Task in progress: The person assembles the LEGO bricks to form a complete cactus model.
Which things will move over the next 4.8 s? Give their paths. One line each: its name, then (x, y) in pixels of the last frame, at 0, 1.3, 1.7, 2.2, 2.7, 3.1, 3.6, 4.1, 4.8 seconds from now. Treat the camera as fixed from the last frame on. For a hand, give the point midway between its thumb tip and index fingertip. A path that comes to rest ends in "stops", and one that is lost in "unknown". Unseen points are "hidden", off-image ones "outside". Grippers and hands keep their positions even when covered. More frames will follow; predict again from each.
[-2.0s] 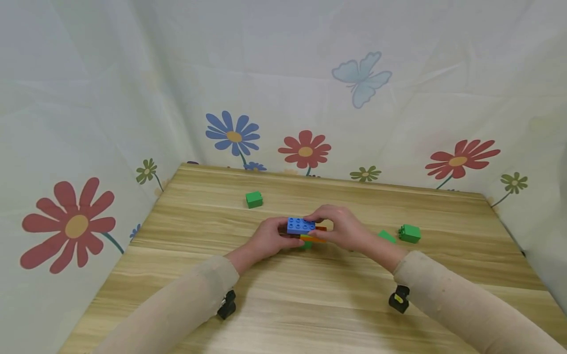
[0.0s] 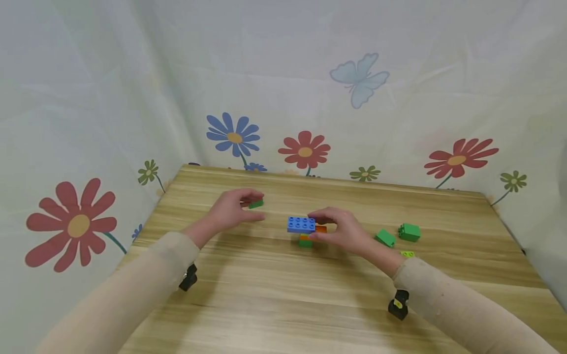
green square brick: (256, 204) (255, 198) (254, 206) (254, 217) (256, 216) (258, 217) (268, 214) (275, 216) (269, 220)
left hand: (259, 205) (254, 198) (252, 205) (253, 216) (257, 216) (258, 220) (268, 211) (274, 212) (266, 218)

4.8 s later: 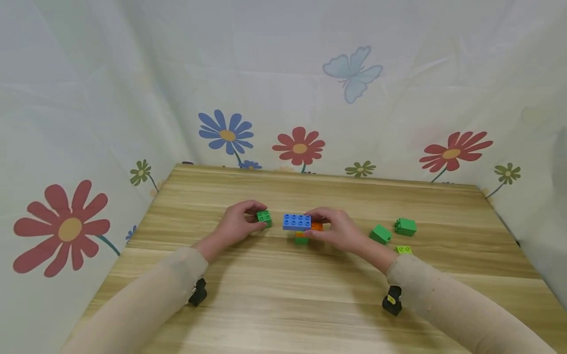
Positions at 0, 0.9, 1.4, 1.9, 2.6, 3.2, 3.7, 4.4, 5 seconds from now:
green square brick: (264, 218) (264, 218) (265, 215) (274, 207) (283, 212) stops
left hand: (261, 216) (260, 219) (261, 214) (271, 208) (280, 211) stops

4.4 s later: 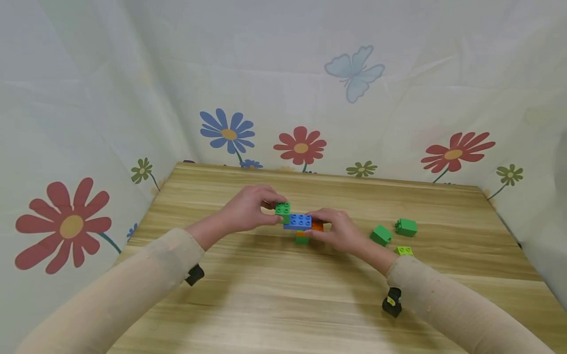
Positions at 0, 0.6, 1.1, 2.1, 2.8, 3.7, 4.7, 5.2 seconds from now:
left hand: (280, 211) (280, 210) (279, 211) (280, 212) (281, 212) (279, 211) (280, 238) (292, 240)

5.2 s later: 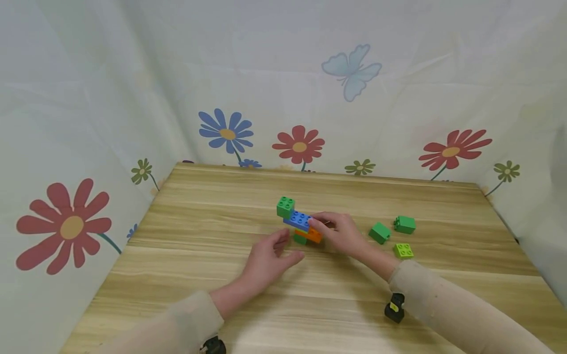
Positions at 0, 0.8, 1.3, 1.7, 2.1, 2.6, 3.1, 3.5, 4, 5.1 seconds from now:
left hand: (291, 238) (297, 235) (298, 231) (299, 229) (299, 228) (299, 225) stops
right hand: (303, 219) (304, 221) (304, 221) (305, 222) (308, 222) (321, 218) (343, 216) (371, 218) (392, 233) (393, 249)

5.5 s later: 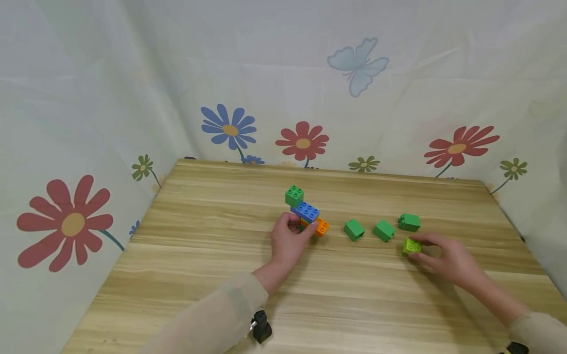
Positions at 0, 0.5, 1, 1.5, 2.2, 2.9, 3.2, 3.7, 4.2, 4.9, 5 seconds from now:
lime green brick: (412, 247) (391, 231) (359, 223) (341, 223) (331, 224) stops
right hand: (401, 246) (381, 231) (348, 224) (331, 224) (321, 225) stops

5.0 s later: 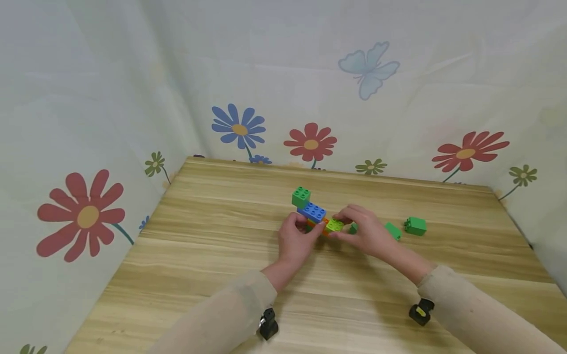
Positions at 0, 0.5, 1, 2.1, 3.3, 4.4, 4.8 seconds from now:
right hand: (325, 227) (345, 225) (350, 223) (350, 228) (345, 229) (340, 219) (343, 223)

